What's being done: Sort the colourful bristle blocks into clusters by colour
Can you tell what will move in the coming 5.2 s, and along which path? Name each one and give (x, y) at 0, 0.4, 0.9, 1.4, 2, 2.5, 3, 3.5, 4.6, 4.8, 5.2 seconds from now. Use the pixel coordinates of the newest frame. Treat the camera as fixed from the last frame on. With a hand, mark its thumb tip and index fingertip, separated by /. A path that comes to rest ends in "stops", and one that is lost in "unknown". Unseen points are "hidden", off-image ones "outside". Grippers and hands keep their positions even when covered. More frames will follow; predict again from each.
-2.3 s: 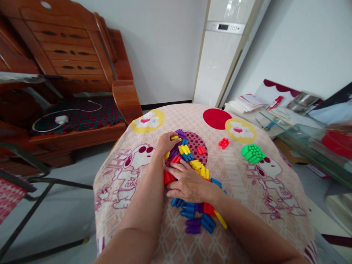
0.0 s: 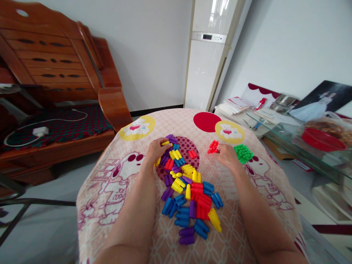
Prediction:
red bristle block: (205, 200) (205, 200) (205, 200) (205, 200) (203, 200) (223, 153) (217, 149) hidden hidden hidden hidden
red bristle block: (197, 188) (197, 188) (197, 188) (197, 188) (197, 188) (197, 188) (197, 188) (197, 188) (225, 149) (225, 146) (220, 148)
left hand: (170, 144)/(169, 141) (170, 144)/(170, 141) (171, 145)/(170, 141) (171, 145)/(170, 141) (171, 145)/(169, 141) (171, 145)/(170, 141) (170, 144)/(169, 141) (163, 142)/(162, 137) stops
right hand: (215, 153)/(216, 155) (212, 150)/(215, 152) (213, 152)/(216, 154) (200, 194)/(205, 188) (204, 205)/(207, 202) (224, 152)/(221, 150) (222, 146)/(219, 147) (197, 156)/(194, 157) (230, 149)/(229, 148) (229, 146)/(229, 147) (225, 148)/(223, 148)

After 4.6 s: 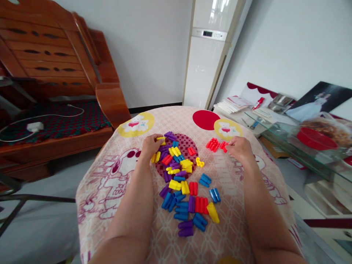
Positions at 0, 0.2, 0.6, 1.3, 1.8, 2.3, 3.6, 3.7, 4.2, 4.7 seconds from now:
red bristle block: (193, 188) (193, 188) (193, 188) (192, 187) (200, 183) (196, 176) hidden hidden hidden hidden
red bristle block: (191, 151) (191, 151) (191, 151) (191, 151) (191, 151) (191, 151) (194, 159) (194, 159) (207, 148) (209, 139)
right hand: (228, 146)/(227, 146) (227, 144)/(227, 145) (223, 146)/(222, 146) (188, 199)/(191, 188) (207, 166)/(206, 170) (195, 174)/(193, 177) (195, 154)/(194, 157) (195, 156)/(194, 156) (207, 143)/(203, 141) (212, 136)/(206, 137)

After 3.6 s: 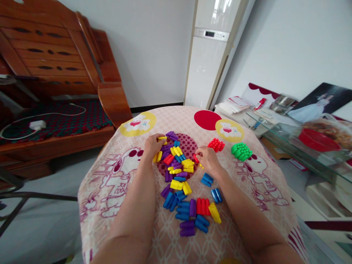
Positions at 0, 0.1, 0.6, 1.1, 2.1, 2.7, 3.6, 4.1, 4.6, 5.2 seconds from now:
red bristle block: (195, 158) (196, 159) (209, 148) (210, 139) hidden hidden hidden hidden hidden hidden
red bristle block: (168, 159) (168, 159) (168, 159) (168, 159) (168, 161) (222, 147) hidden hidden hidden hidden
pair of red bristle blocks: (203, 207) (203, 207) (203, 207) (203, 207) (203, 207) (203, 207) (203, 207) (201, 209) (223, 151) (223, 145)
right hand: (196, 154)/(195, 157) (197, 156)/(195, 156) (209, 143)/(205, 141) (213, 136)/(208, 137) (163, 161)/(171, 159) (228, 148)/(223, 146) (209, 169)/(209, 174) (199, 213)/(195, 211) (226, 151)/(220, 148) (227, 144)/(223, 140)

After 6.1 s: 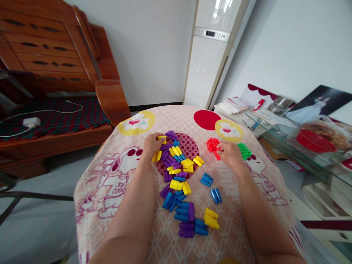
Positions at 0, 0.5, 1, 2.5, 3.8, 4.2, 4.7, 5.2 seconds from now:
pair of red bristle blocks: (218, 153) (211, 150) (209, 151) (205, 151) (207, 151) (215, 149) (211, 148) hidden
yellow bristle block: (199, 161) (199, 161) (199, 161) (199, 161) (199, 161) (199, 161) (199, 161) (191, 166)
right hand: (220, 151)/(217, 151) (217, 148)/(214, 147) (212, 148)/(210, 148) (204, 153)/(202, 152) (209, 151)/(208, 153) (219, 143)/(218, 144) (211, 147)/(209, 149) (195, 167)/(193, 169)

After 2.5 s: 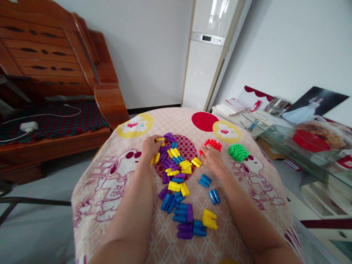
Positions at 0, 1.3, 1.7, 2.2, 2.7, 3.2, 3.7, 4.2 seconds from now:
pair of red bristle blocks: (203, 152) (205, 152) (213, 150) (209, 150) hidden hidden hidden hidden
yellow bristle block: (196, 162) (196, 162) (196, 162) (196, 162) (190, 167) (188, 168) (188, 168) (221, 170)
left hand: (161, 141)/(162, 138) (161, 141)/(162, 138) (161, 141)/(162, 138) (161, 141)/(162, 138) (162, 141)/(162, 137) (160, 141)/(163, 136) (163, 137)/(165, 135) (219, 161)/(222, 153)
right hand: (202, 154)/(200, 153) (207, 152)/(205, 154) (217, 144)/(215, 146) (208, 148)/(207, 150) (193, 169)/(191, 170) (190, 173)/(189, 168) (193, 169)/(191, 164) (225, 171)/(220, 166)

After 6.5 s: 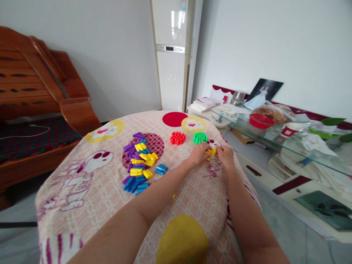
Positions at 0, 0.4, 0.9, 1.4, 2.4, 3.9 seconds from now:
yellow bristle block: (140, 147) (140, 147) (140, 147) (140, 147) (142, 148) (139, 138)
left hand: (209, 156)/(212, 153) (208, 157)/(210, 150) (211, 156)/(209, 149) (211, 156)/(209, 147) (141, 151)/(141, 147) (142, 141)/(139, 136)

